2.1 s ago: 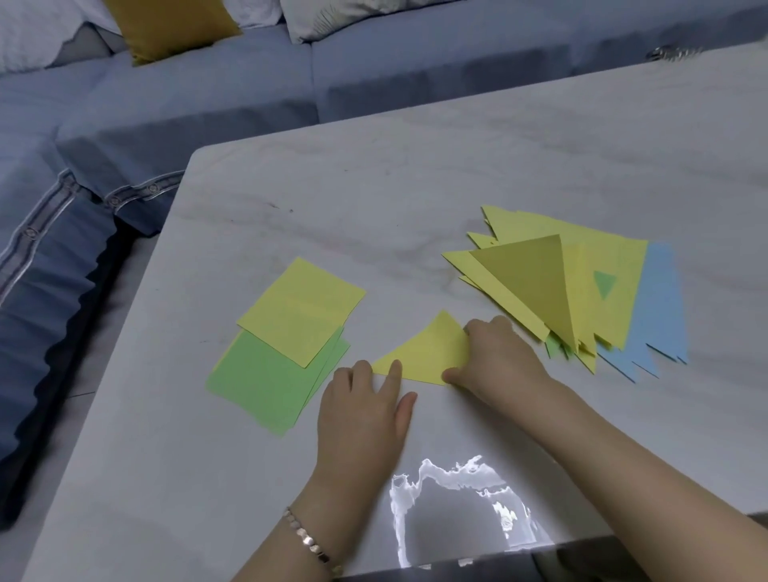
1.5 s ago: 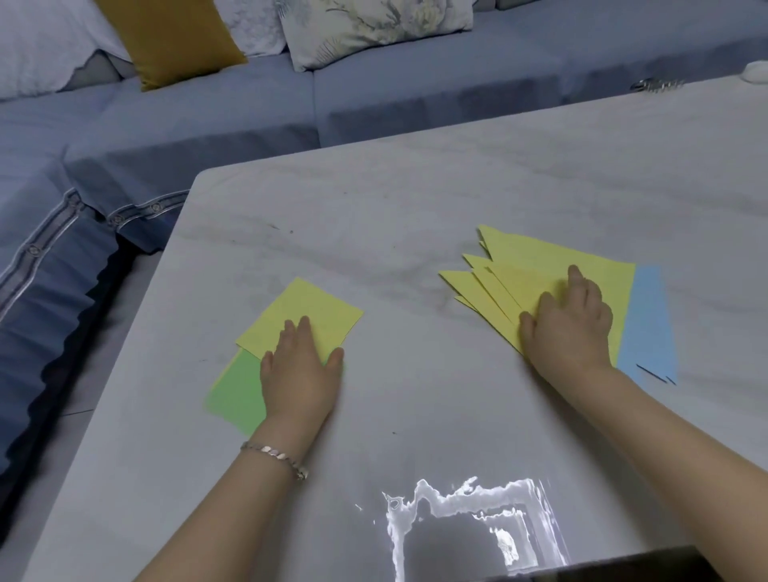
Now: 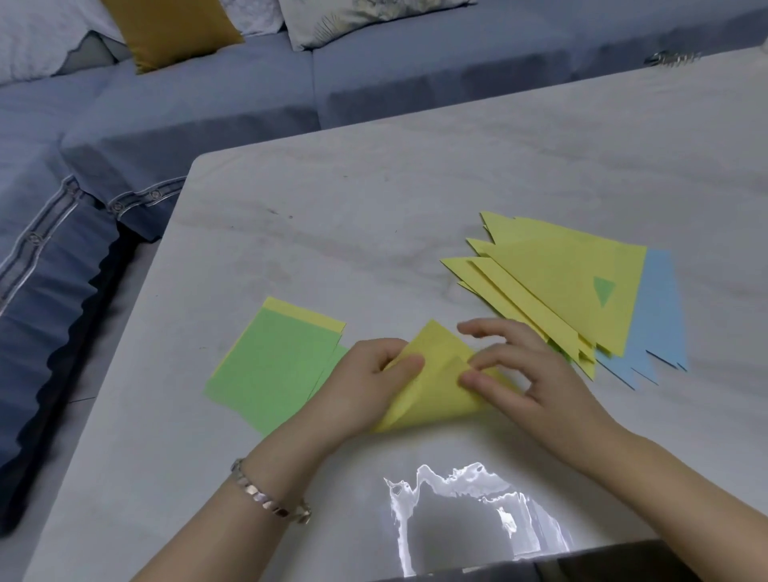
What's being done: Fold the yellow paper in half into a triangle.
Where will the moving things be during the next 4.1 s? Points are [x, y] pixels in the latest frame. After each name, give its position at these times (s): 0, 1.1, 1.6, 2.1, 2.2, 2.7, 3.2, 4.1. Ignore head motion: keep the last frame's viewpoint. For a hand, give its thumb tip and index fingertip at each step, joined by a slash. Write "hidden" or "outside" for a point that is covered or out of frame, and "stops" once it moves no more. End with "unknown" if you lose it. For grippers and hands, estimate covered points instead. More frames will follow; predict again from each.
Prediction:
yellow paper sheet: [439, 384] [460, 401] [461, 405] [454, 373] stops
left hand: [419, 353]/[423, 377] [446, 362]/[452, 340] [443, 366]/[450, 348] [465, 383]/[461, 361] [469, 398]/[470, 380] [448, 416]/[454, 395] [391, 393]/[389, 393] [383, 400]/[387, 397]
right hand: [452, 370]/[459, 378] [454, 358]/[452, 341] [450, 353]/[447, 341] [454, 320]/[446, 324] [453, 321]/[447, 326] [454, 320]/[446, 327] [453, 337]/[443, 317] [456, 360]/[475, 330]

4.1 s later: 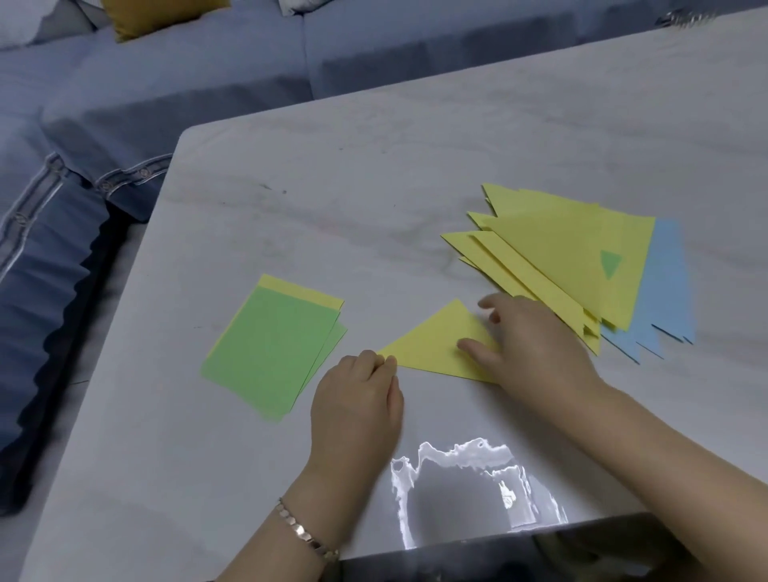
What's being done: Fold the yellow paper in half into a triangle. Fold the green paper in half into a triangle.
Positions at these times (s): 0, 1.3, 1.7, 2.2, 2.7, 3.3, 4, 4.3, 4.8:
yellow paper sheet: [454, 346] [566, 251] stops
green paper sheet: [271, 349] [365, 325] [416, 361] [441, 372] [452, 380] [456, 379] [456, 351] [447, 349] [445, 349]
left hand: [384, 378]/[387, 374] [368, 349]/[379, 338] [370, 317]/[370, 332] [415, 354]/[430, 348] [437, 335]/[448, 316] [437, 334]/[450, 316] [436, 325]/[440, 304] [456, 399]/[471, 372] [394, 380]/[397, 367]
right hand: [458, 336]/[478, 305] [430, 351]/[418, 299] [468, 352]/[448, 351] [449, 343]/[459, 350] [452, 332]/[451, 321] [455, 330]/[449, 323] [446, 298]/[440, 308] [448, 298]/[444, 303] [448, 298]/[442, 302]

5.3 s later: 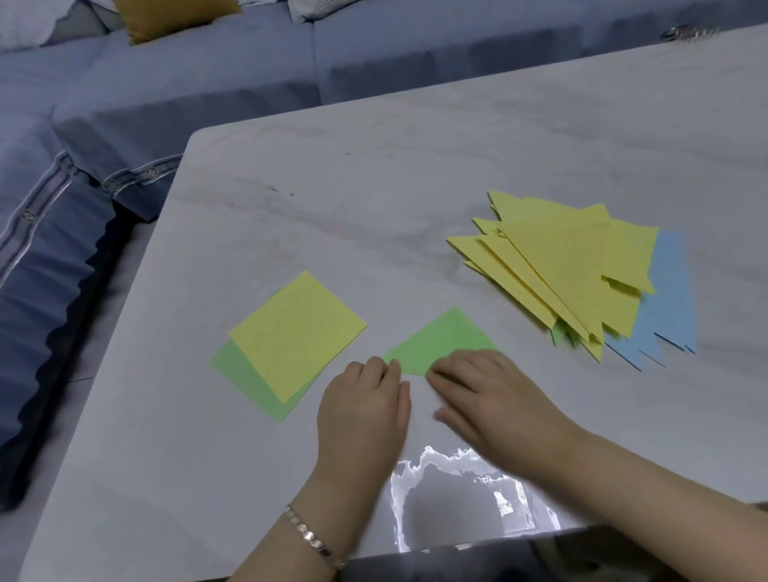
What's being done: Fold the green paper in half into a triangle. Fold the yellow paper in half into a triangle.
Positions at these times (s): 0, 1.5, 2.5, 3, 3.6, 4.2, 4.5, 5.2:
green paper sheet: [450, 346] [565, 254] [492, 264] stops
yellow paper sheet: [295, 335] [313, 328] [423, 374] [450, 376] [463, 391] [470, 399] [454, 365] [431, 360]
left hand: [399, 377]/[390, 371] [356, 342]/[331, 304] [402, 353]/[392, 340] [446, 337]/[460, 346] [445, 364]/[458, 346] [447, 367]/[464, 352] [426, 345]/[431, 325] [403, 391]/[406, 379]
right hand: [436, 405]/[436, 383] [551, 293]/[561, 281] [465, 375]/[445, 380] [453, 353]/[466, 354] [454, 359]/[456, 339] [454, 359]/[452, 334] [438, 317]/[435, 321] [437, 314]/[432, 319]

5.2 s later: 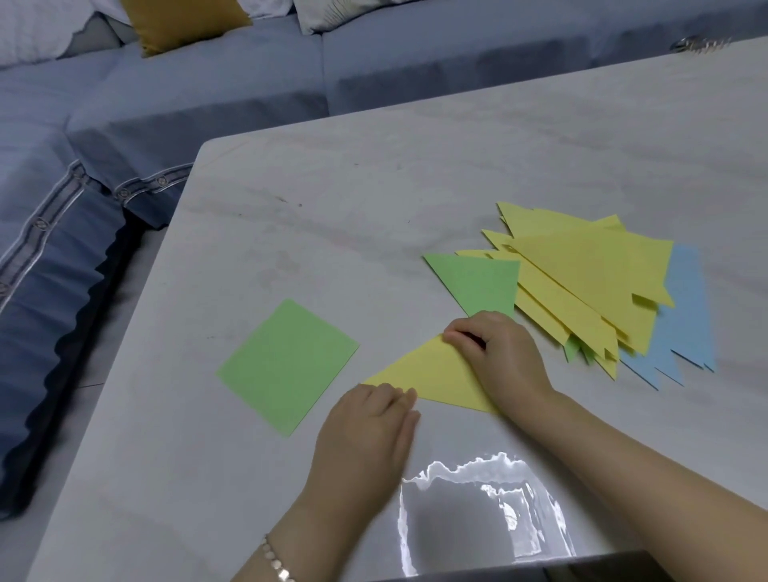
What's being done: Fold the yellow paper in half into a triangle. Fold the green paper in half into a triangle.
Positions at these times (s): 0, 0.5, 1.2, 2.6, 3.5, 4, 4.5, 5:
yellow paper sheet: [442, 377] [438, 369] [451, 377] [533, 280] stops
green paper sheet: [288, 364] [288, 364] [288, 364] [305, 362] [321, 370] [404, 397] [458, 418] [464, 418]
left hand: [412, 408]/[415, 395] [377, 393]/[373, 414] [376, 393]/[375, 405] [305, 370]/[240, 340] [314, 363]/[296, 355] [377, 361]/[346, 309] [452, 365]/[458, 361] [442, 377]/[453, 361]
right hand: [447, 329]/[441, 333] [433, 389]/[422, 377] [530, 415]/[551, 444] [408, 385]/[388, 362] [428, 396]/[396, 361] [451, 412]/[437, 413] [442, 392]/[463, 371] [457, 374]/[452, 357]

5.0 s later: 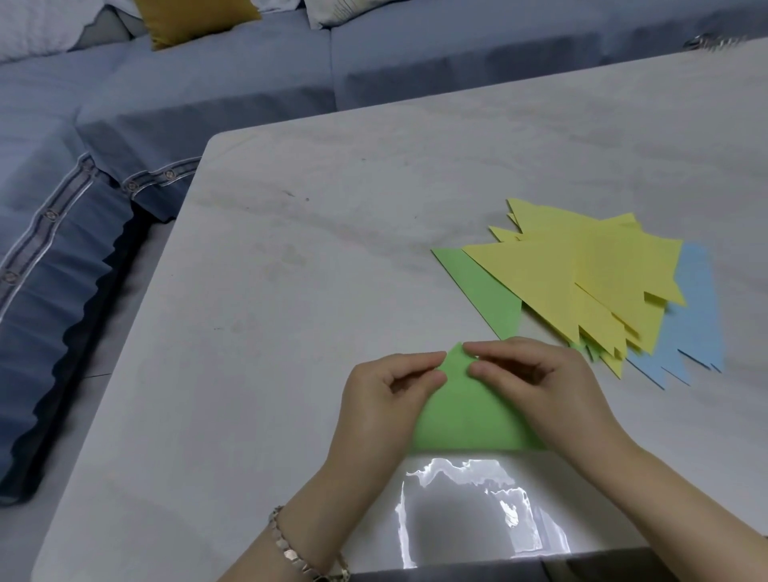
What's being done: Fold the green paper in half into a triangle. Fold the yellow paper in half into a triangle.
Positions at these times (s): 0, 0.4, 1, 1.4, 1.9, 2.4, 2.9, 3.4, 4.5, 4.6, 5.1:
yellow paper sheet: [540, 276] [540, 276] [540, 276] [540, 276] [540, 276] [540, 276] [540, 276] [540, 276] [480, 290] [453, 309] [421, 341]
green paper sheet: [469, 410] [473, 412] [450, 355] [425, 358] [427, 346] [438, 357] [434, 350] [439, 356] [293, 316] stops
left hand: [447, 371]/[458, 354] [447, 371]/[459, 355] [421, 331]/[426, 307] [430, 410]/[439, 379] [366, 380]/[365, 375] [380, 392]/[362, 385] [430, 409]/[403, 363] [418, 366]/[396, 352] [381, 351]/[381, 321] [387, 357]/[393, 321] [449, 406]/[422, 366]
right hand: [462, 368]/[458, 350] [461, 371]/[459, 344] [432, 304]/[425, 310] [434, 312]/[431, 318] [414, 381]/[415, 360] [517, 394]/[512, 373] [400, 431]/[430, 374] [493, 443]/[511, 397] [502, 309]/[512, 274] [485, 311]/[478, 286] [435, 385]/[430, 364]

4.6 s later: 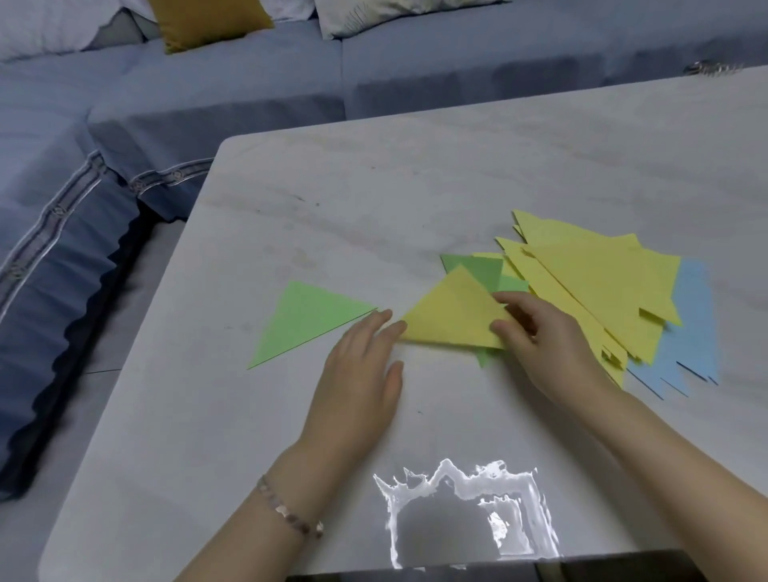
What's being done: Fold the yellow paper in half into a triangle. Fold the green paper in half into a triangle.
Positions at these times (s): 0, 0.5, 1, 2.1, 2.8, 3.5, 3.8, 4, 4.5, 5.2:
yellow paper sheet: [601, 286] [601, 286] [601, 286] [601, 286] [601, 286] [601, 286] [601, 286] [601, 286] [557, 300] [444, 360]
green paper sheet: [486, 275] [486, 275] [486, 275] [446, 290] [456, 345] [457, 355] [461, 351] [437, 331] [330, 286] [321, 290]
yellow paper sheet: [461, 316] [427, 346] [430, 351] [326, 312] [310, 314] stops
left hand: [396, 359]/[402, 325] [454, 409]/[427, 370] [429, 419]/[408, 386] [301, 333]/[296, 328] [469, 416]/[440, 375] [418, 404]/[397, 403] [443, 369]/[407, 331] [406, 353]/[397, 347] [335, 308]/[319, 269] [461, 441]/[438, 381]
right hand: [492, 318]/[485, 293] [442, 389]/[436, 369] [483, 391]/[487, 374] [457, 312]/[498, 269] [457, 388]/[454, 370] [531, 398]/[533, 376] [542, 375]/[543, 372] [564, 320]/[584, 283] [560, 315]/[538, 289] [470, 400]/[463, 380]

